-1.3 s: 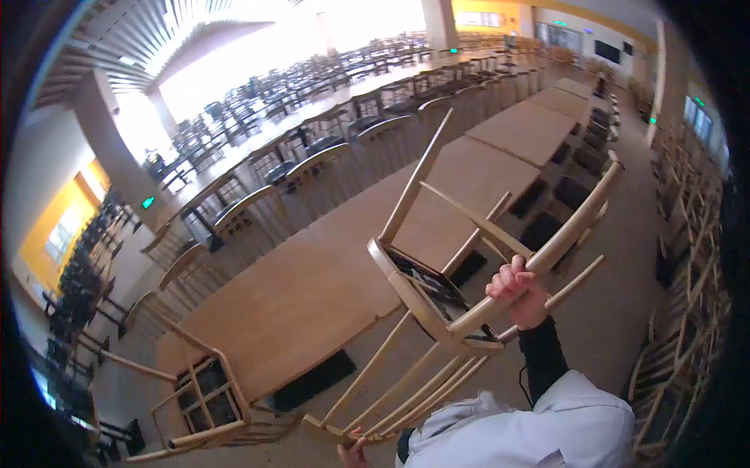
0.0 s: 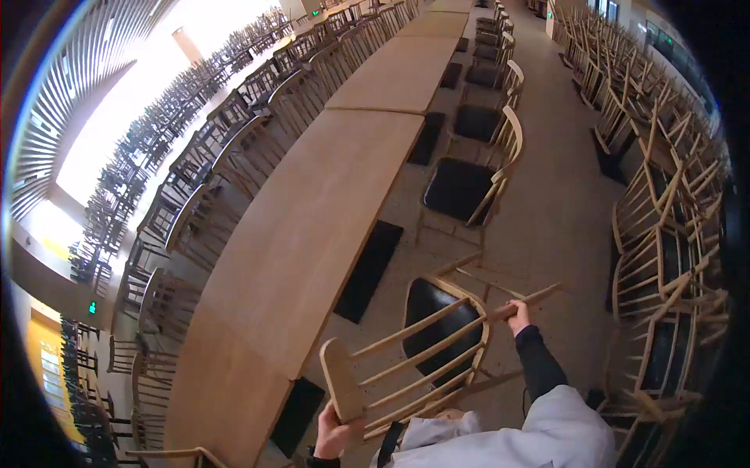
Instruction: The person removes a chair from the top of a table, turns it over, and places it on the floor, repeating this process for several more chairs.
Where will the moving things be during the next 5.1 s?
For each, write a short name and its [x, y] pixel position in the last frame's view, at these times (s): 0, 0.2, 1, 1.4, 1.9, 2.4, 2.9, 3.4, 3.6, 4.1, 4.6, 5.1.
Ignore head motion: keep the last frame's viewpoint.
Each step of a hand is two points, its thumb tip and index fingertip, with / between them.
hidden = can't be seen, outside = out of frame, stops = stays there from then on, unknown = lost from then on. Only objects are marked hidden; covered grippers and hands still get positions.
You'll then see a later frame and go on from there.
wooden chair with black seat: [436, 339] [425, 334] [435, 307] [428, 310] [429, 306] [443, 302] [443, 295] [427, 325] stops
wooden chair with black seat: [187, 459] [187, 459] [187, 459] [187, 459] [187, 459] [187, 459] [187, 459] [187, 459] [187, 459] [187, 459] outside outside
left hand: [365, 420]/[355, 399] [385, 401]/[376, 383] [427, 375]/[420, 350] [388, 404]/[387, 392] [419, 371]/[426, 355] [440, 379]/[441, 369] [388, 409]/[389, 401] outside outside outside outside outside
right hand: [514, 300]/[513, 301] [490, 317]/[490, 311] [398, 329]/[425, 282] [417, 294]/[431, 253] [476, 268]/[479, 246] [508, 262]/[507, 247] [515, 241]/[520, 225] [325, 397]/[310, 387] outside outside outside outside

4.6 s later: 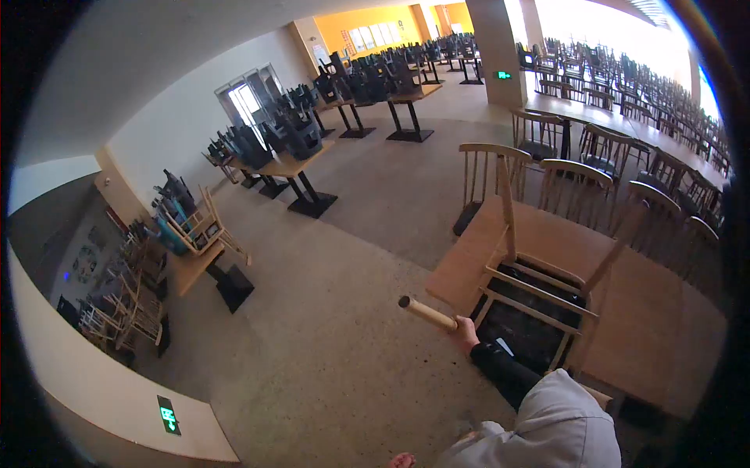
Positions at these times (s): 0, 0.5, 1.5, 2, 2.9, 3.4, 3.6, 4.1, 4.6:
wooden chair with black seat: [527, 318] [540, 309] outside outside outside [575, 463] [585, 461] outside outside
left hand: [412, 463]/[410, 456] [410, 437]/[410, 427] [406, 431]/[411, 427] [478, 439]/[486, 432] outside outside outside outside outside
right hand: [445, 324]/[446, 321] [510, 298]/[514, 296] unknown

